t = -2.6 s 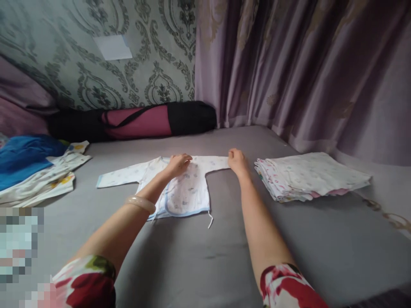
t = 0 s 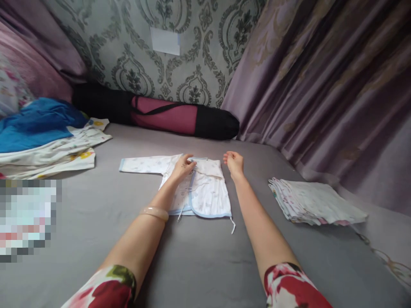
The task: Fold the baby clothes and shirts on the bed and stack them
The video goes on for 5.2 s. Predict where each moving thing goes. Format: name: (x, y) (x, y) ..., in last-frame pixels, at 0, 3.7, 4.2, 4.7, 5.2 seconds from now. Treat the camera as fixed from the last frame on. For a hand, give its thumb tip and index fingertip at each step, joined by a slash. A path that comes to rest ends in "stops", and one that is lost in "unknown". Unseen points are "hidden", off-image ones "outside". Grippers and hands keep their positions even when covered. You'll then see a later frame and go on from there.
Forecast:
right hand: (227, 154)/(222, 152) (198, 159)/(194, 158) (203, 157)/(199, 157) (205, 166)/(204, 157) (202, 164)/(202, 156)

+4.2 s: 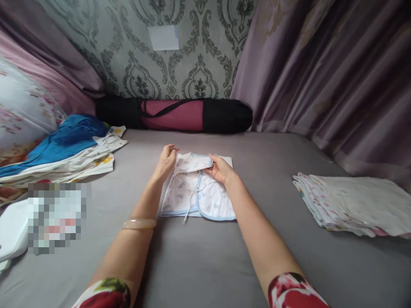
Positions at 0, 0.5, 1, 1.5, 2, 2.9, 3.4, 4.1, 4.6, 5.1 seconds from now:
left hand: (177, 149)/(178, 146) (189, 166)/(188, 157) (192, 165)/(192, 156) (196, 168)/(195, 160) (194, 167)/(188, 158) (204, 200)/(209, 184) (186, 205)/(194, 189) (181, 213)/(189, 194) (202, 201)/(207, 186) (189, 173)/(186, 162)
right hand: (210, 154)/(206, 154) (214, 163)/(213, 154) (210, 162)/(210, 152) (203, 164)/(202, 158) (212, 163)/(219, 156) (218, 193)/(218, 178) (239, 214)/(241, 214) (226, 217)/(219, 212) (216, 199)/(213, 184) (220, 187)/(224, 173)

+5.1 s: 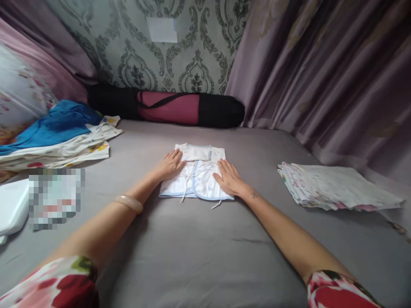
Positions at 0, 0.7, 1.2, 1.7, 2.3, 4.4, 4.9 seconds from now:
white baby shirt with blue trim: (198, 172) (198, 173) (198, 173) (198, 174) (199, 173) (204, 156) (199, 156)
left hand: (185, 162)/(182, 153) (169, 191)/(172, 178) unknown
right hand: (214, 174)/(218, 163) (234, 197)/(228, 187) (233, 201)/(226, 201) (233, 200)/(225, 199) (234, 194)/(225, 192) (220, 149)/(217, 146) (199, 157)/(197, 149)

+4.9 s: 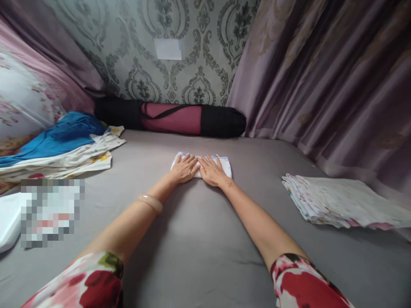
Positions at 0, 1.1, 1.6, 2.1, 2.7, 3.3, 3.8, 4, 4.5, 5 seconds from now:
left hand: (198, 166)/(198, 159) (199, 167)/(198, 159) (195, 167)/(191, 157) (185, 165)/(182, 158) (178, 162)/(181, 160) (170, 158)/(173, 154) (168, 157)/(172, 154) (168, 157)/(172, 154) (176, 160)/(181, 156) (183, 167)/(188, 161)
right hand: (201, 168)/(198, 158) (202, 169)/(200, 161) (209, 167)/(211, 158) (216, 166)/(219, 158) (196, 164)/(196, 158) (181, 163)/(182, 156) (168, 159)/(174, 153) (169, 160)/(174, 153) (194, 164)/(196, 157) (194, 163)/(195, 156)

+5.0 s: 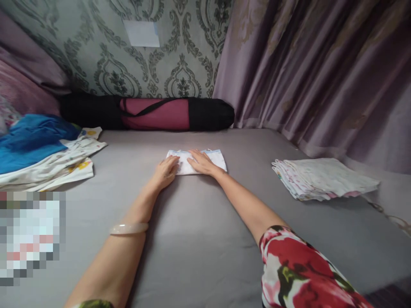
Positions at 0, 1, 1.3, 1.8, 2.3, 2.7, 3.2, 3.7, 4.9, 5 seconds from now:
white baby shirt with blue trim: (195, 163) (195, 163) (195, 163) (195, 163) (195, 163) (195, 163) (194, 162) (196, 161) (199, 175) (199, 175)
right hand: (188, 160)/(187, 152) (212, 153)/(210, 152) (212, 152)/(208, 151) (212, 150)/(209, 146) (201, 157)/(202, 151) (204, 156)/(205, 151) (213, 153)/(210, 154) (213, 153)/(212, 152) (228, 180)/(217, 182) (230, 180)/(217, 181)

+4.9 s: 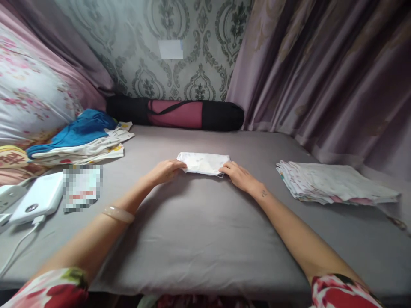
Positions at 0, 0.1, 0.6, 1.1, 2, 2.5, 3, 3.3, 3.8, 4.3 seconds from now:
left hand: (178, 170)/(187, 169) (177, 168)/(187, 168) (190, 165)/(197, 163) (202, 166)/(202, 158) (196, 166)/(193, 157) (186, 165)/(184, 157) (176, 157)/(179, 154) stops
right hand: (229, 172)/(219, 173) (231, 171)/(219, 172) (215, 168)/(208, 161) (204, 167)/(203, 158) (212, 167)/(214, 159) (220, 166)/(222, 159) (196, 164)/(197, 157) (195, 163)/(197, 157) (186, 164)/(189, 156) (174, 163)/(179, 154)

